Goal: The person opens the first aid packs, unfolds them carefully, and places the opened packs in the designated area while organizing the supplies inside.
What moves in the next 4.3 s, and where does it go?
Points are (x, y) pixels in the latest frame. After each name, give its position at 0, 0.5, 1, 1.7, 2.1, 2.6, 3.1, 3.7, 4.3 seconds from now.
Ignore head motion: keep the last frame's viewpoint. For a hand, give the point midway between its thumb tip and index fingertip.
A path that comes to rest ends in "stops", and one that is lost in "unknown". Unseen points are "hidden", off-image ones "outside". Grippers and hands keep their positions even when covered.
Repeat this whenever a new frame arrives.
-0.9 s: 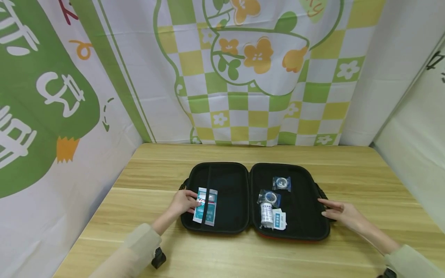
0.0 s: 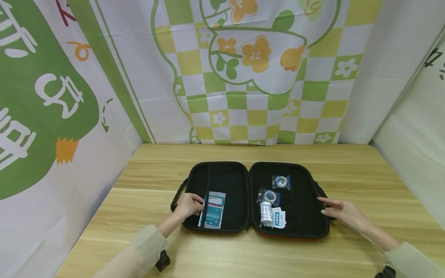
left hand: (208, 205) (207, 204) (209, 204) (208, 202) (215, 191) (238, 194) (258, 201) (269, 207) (272, 212)

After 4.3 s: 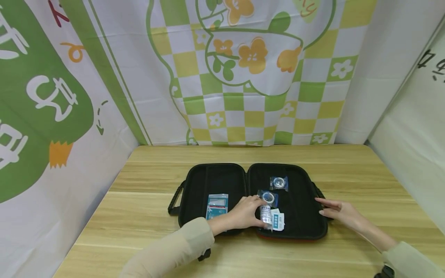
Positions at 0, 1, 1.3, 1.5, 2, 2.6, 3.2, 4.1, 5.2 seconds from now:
wrapped white bandage roll: (266, 215) (265, 211) (261, 209) (257, 206) (246, 200) (229, 194) (211, 187) (198, 181) (200, 183)
left hand: (270, 213) (269, 209) (266, 206) (262, 204) (250, 198) (233, 193) (216, 186) (203, 178) (205, 180)

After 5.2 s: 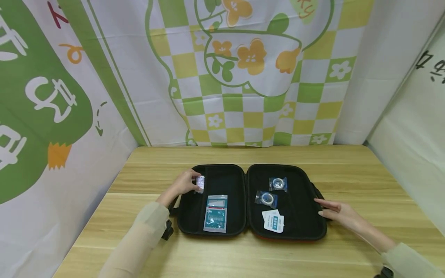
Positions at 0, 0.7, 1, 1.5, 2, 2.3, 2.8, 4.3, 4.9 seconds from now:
wrapped white bandage roll: (200, 184) (205, 184) (205, 184) (206, 184) (212, 184) (213, 184) stops
left hand: (204, 181) (209, 181) (206, 178) (207, 179) (208, 180) (209, 180) (208, 180) (190, 186) (187, 191)
right hand: (319, 203) (319, 203) (319, 203) (319, 203) (319, 203) (319, 203) (319, 203) (288, 179) (283, 179)

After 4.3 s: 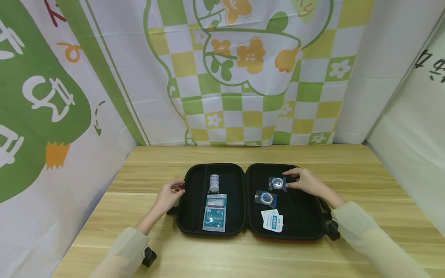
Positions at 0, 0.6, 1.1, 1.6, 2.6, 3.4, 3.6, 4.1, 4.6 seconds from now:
tape roll in blue wrapper: (277, 183) (278, 183) (278, 183) (278, 183) (294, 175) (294, 179) (295, 180) (291, 180) (286, 179)
right hand: (287, 178) (282, 179) (281, 182) (280, 183) (296, 176) (298, 179) (298, 179) (292, 179) (290, 176)

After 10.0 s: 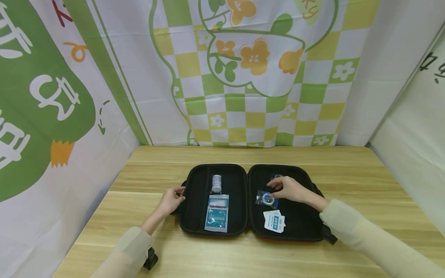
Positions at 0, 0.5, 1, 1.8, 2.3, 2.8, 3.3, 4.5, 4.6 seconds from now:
tape roll in blue wrapper: (268, 198) (268, 199) (269, 199) (276, 194) (285, 193) (299, 192) (308, 192) (295, 193) (295, 194)
right hand: (272, 189) (269, 198) (269, 200) (276, 194) (286, 192) (299, 191) (308, 191) (296, 193) (296, 193)

